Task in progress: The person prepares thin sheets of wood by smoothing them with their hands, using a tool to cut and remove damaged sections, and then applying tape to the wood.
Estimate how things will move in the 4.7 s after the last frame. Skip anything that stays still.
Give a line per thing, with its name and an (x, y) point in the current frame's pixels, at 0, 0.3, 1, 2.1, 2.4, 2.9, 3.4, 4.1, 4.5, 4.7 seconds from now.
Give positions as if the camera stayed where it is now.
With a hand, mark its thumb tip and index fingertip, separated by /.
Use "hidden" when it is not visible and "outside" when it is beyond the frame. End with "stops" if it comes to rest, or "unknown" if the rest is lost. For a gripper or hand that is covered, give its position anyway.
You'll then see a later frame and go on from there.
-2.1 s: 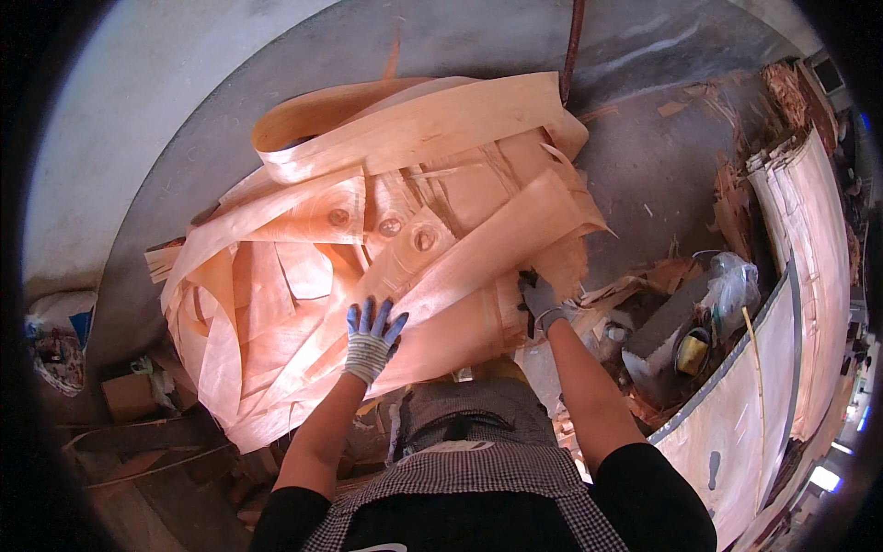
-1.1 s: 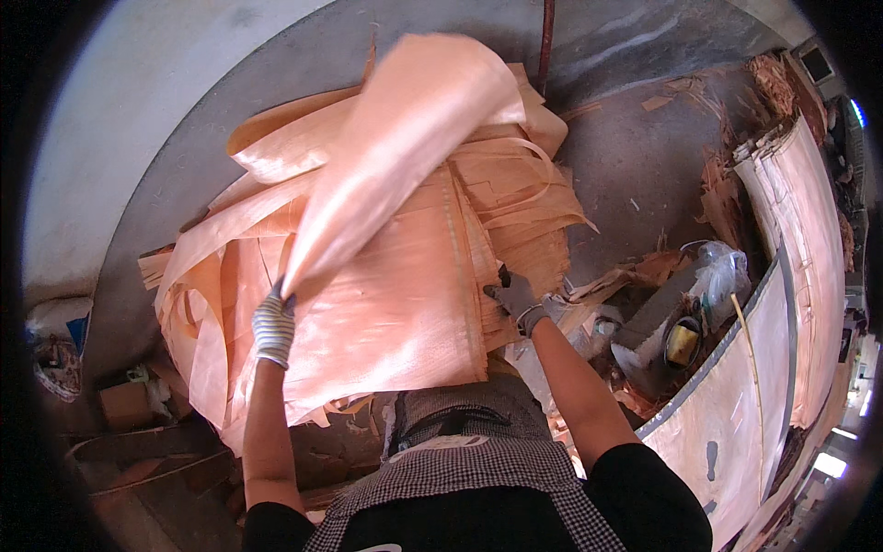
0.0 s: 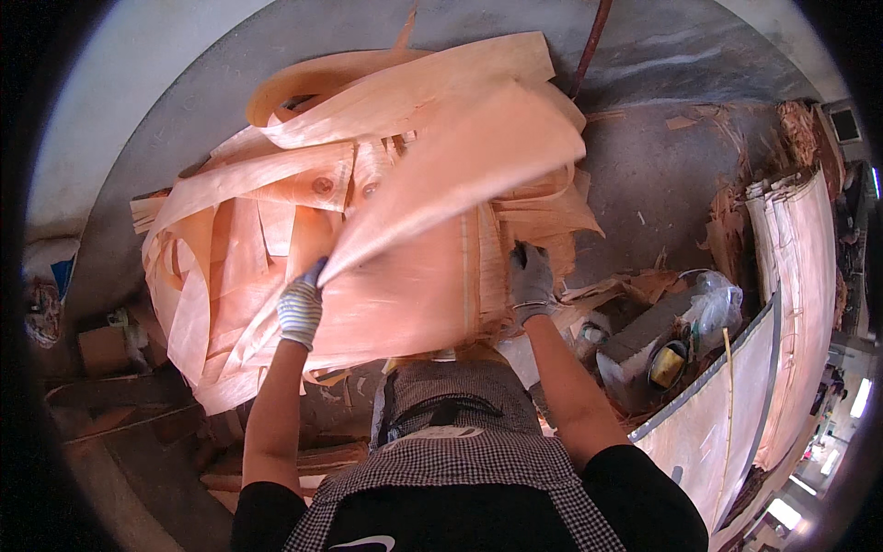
bunch of thin veneer pieces: (448, 172) (403, 125) (392, 78) (355, 79) (415, 99) (427, 396) stops
veneer patch sheet with a knot: hidden (393, 264) (438, 242) (438, 237) (521, 235) (744, 389) (678, 473) (618, 511) outside (653, 538)
small dark knife: (520, 255) (489, 221) hidden hidden hidden hidden hidden outside outside outside
left hand: (314, 284)/(318, 257) (285, 260)/(282, 238) (236, 264)/(236, 237) (230, 264)/(225, 251) (277, 268)/(266, 250) (323, 248)/(312, 208) (446, 342)/(453, 316) (585, 489)/(588, 482) (686, 510)/(693, 505) (651, 520)/(660, 520)
right hand: (511, 258)/(519, 249) (480, 228)/(489, 227) (559, 198)/(566, 190) (575, 162)/(576, 158) (807, 252)/(805, 246) unknown

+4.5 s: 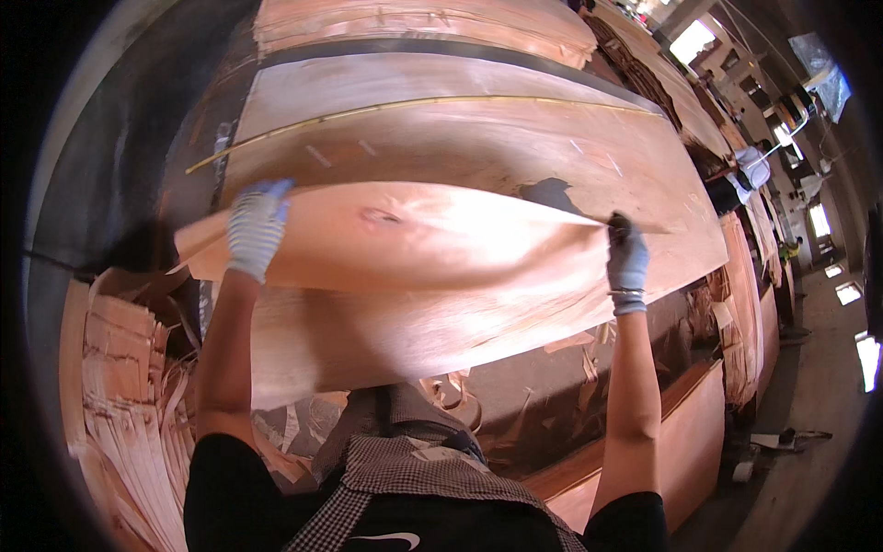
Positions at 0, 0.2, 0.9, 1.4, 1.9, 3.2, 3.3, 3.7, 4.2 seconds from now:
veneer patch sheet with a knot: (414, 237) (429, 250) (440, 247) (420, 242) (414, 246) (452, 253) (439, 250) (407, 247) (449, 205)
small dark knife: (615, 224) (626, 272) (609, 251) (529, 226) (319, 227) (599, 199) (539, 207) (403, 184) (489, 167)
left hand: (286, 209)/(287, 193) (332, 267)/(340, 246) (447, 313)/(441, 271) (331, 215)/(326, 205) (298, 224)/(291, 210) (483, 217)/(469, 201) (487, 213)/(472, 200) (320, 213)/(295, 191) (306, 224)/(300, 203)
right hand: (619, 236)/(622, 224) (624, 276)/(625, 267) (604, 253)/(603, 259) (524, 232)/(524, 240) (331, 233)/(329, 230) (594, 206)/(594, 206) (552, 211)/(548, 208) (410, 191)/(399, 188) (489, 168)/(481, 166)

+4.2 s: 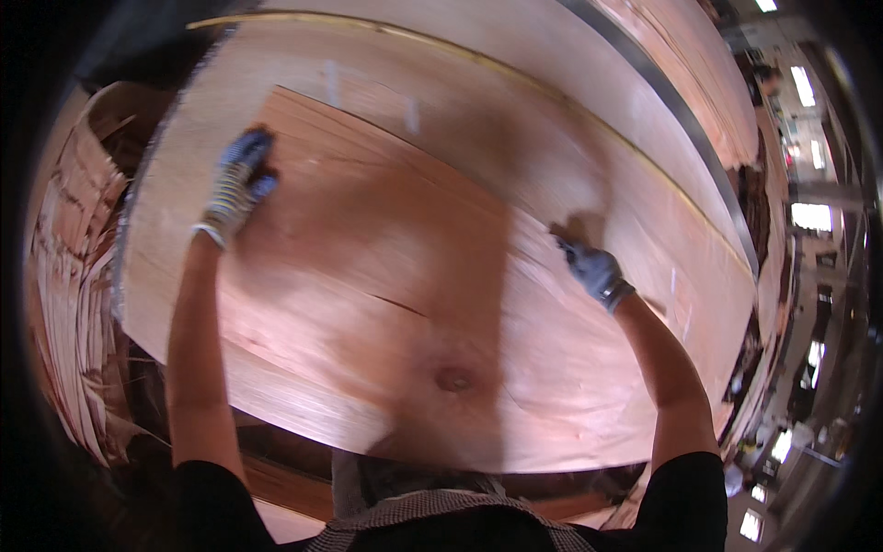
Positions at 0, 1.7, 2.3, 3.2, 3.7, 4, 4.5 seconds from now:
curled veneer offcut: hidden (496, 437) (410, 423) (211, 525) (105, 416) (70, 337) hidden
small dark knife: (563, 244) (505, 484) (485, 494) (442, 449) (147, 480) (107, 415) (68, 281)
left hand: (269, 172)/(273, 138) (388, 174)/(454, 169) (360, 462)/(375, 470) unknown
right hand: (561, 248)/(554, 233) (510, 492)/(512, 485) (489, 508)/(490, 501) (483, 441)/(457, 434) (133, 460)/(127, 442) (86, 396)/(85, 382) (66, 299)/(70, 282)

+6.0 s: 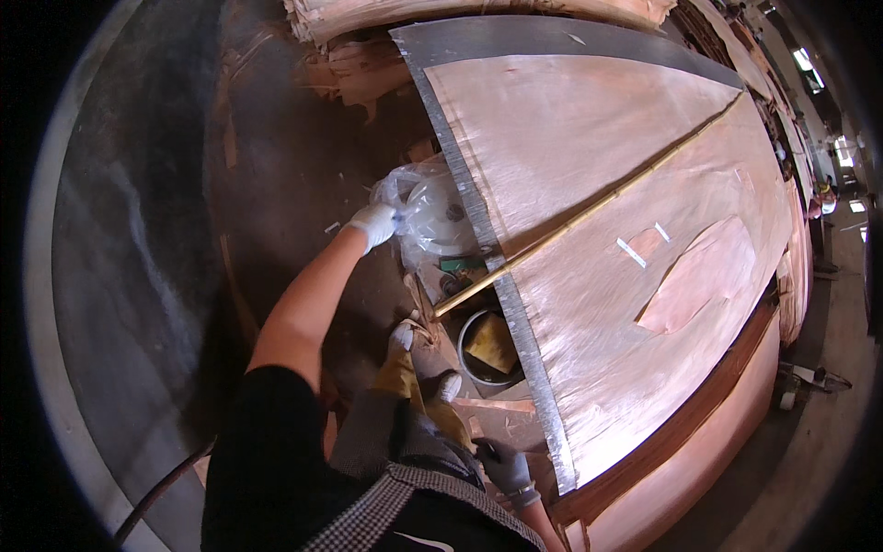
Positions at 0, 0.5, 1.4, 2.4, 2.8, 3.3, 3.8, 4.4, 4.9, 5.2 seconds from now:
small dark knife: (483, 448) (416, 396) (431, 381) hidden hidden (660, 506) (699, 393) (649, 312) (661, 303) (637, 301)
white tape strip: hidden (377, 194) (420, 334) (499, 425) (551, 520) (655, 503) (692, 415) (645, 344) (659, 333) (649, 344)
left hand: (383, 224)/(386, 218) (385, 206)/(382, 206) (423, 365)/(431, 362) (452, 343)/(467, 332) (570, 504)/(581, 488) (650, 508)/(643, 501) (644, 375)/(647, 356) (614, 331)/(623, 303) (614, 333)/(621, 313) (622, 330)/(632, 306)
right hand: (482, 448)/(477, 438) (409, 404)/(409, 390) (422, 390)/(420, 387) (524, 494)/(520, 496) (573, 508)/(576, 510) (660, 500)/(658, 493) (693, 395)/(689, 395) (640, 318)/(635, 321) (654, 311)/(648, 312) (633, 311)/(630, 314)

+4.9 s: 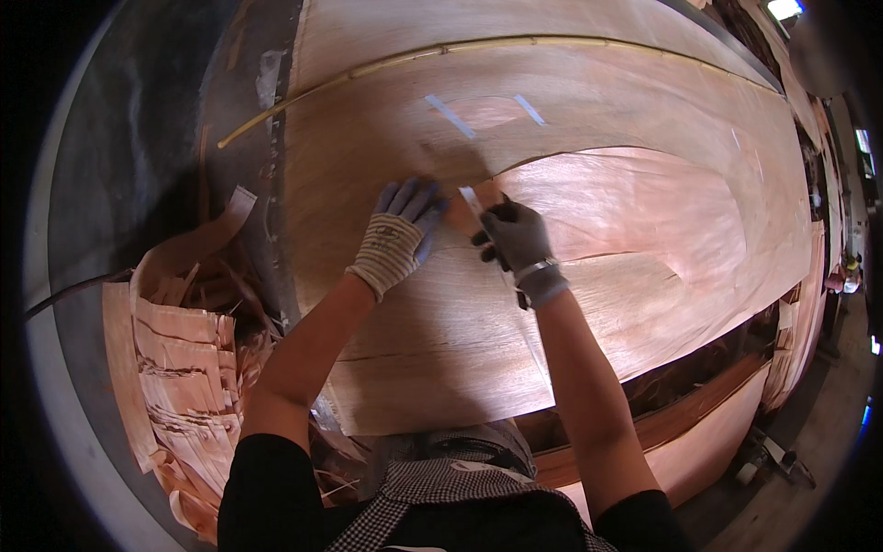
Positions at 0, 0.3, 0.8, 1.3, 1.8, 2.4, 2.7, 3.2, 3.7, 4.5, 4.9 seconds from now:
small dark knife: (506, 208) (482, 204) (512, 277) (616, 224) (695, 299) (741, 269) (747, 282) (708, 184) (659, 155) (619, 345) (387, 342)
white tape strip: (497, 255) (488, 275) (487, 267) (591, 276) (682, 294) (732, 267) (739, 281) (706, 192) (656, 162) hidden hidden
left hand: (424, 231)/(438, 205) (433, 229)/(449, 195) (460, 273)/(477, 253) (554, 191)/(563, 172) (665, 287)/(671, 271) (733, 263)/(742, 251) (733, 260)/(736, 251) (705, 190)/(708, 178) (657, 158)/(657, 142) (337, 306)/(311, 275) (348, 316)/(320, 284)
right hand: (484, 211)/(483, 216) (467, 215)/(470, 222) (508, 275)/(512, 277) (593, 228)/(594, 234) (682, 297)/(677, 300) (736, 267)/(731, 269) (738, 277)/(735, 278) (709, 182)/(705, 189) (655, 161)/(658, 172) (610, 343)/(609, 346) (384, 345)/(388, 343)

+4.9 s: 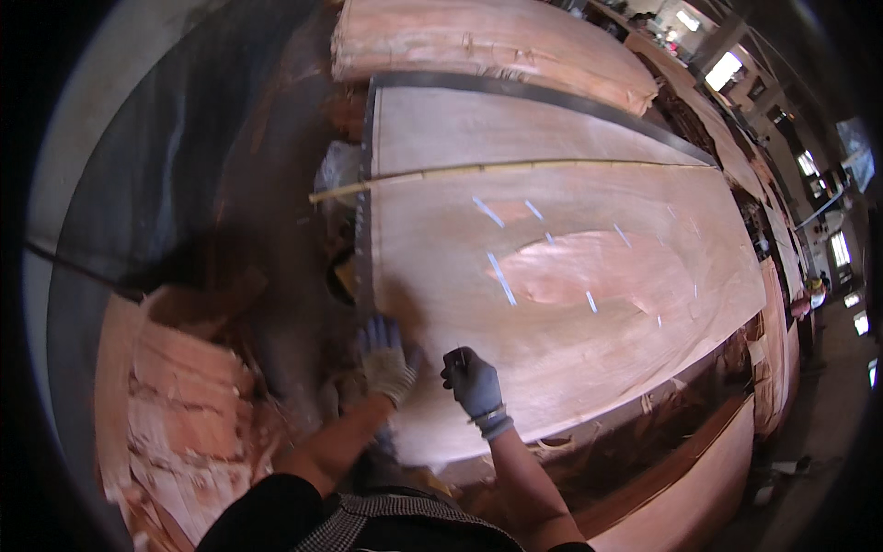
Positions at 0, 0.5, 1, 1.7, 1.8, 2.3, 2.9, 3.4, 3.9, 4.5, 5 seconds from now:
small dark knife: (458, 360) (435, 334) (446, 345) (335, 228) (333, 229) (318, 234) (301, 240) (353, 401) outside outside hidden
long bamboo stick: (552, 163) (552, 163) (602, 259) (492, 187) (436, 182) (394, 132) (379, 288) (405, 410) outside outside outside
large veneer sheet: (552, 241) (552, 241) (552, 241) (552, 241) (552, 241) (583, 269) (586, 237) (585, 317) (590, 463) (584, 546) outside
left hand: (418, 349)/(398, 321) (323, 242)/(319, 215) (373, 342)/(371, 340) (396, 145)/(402, 152) (402, 128)/(412, 125) (408, 135)/(412, 136) (397, 107)/(401, 117) (415, 219)/(413, 228) (433, 454)/(426, 451) outside outside
right hand: (457, 361)/(456, 364) (434, 339)/(440, 343) (437, 327)/(435, 326) (324, 218)/(341, 220) (293, 251)/(305, 256) (248, 264)/(259, 270) (306, 226)/(296, 231) (353, 379)/(347, 372) outside outside outside

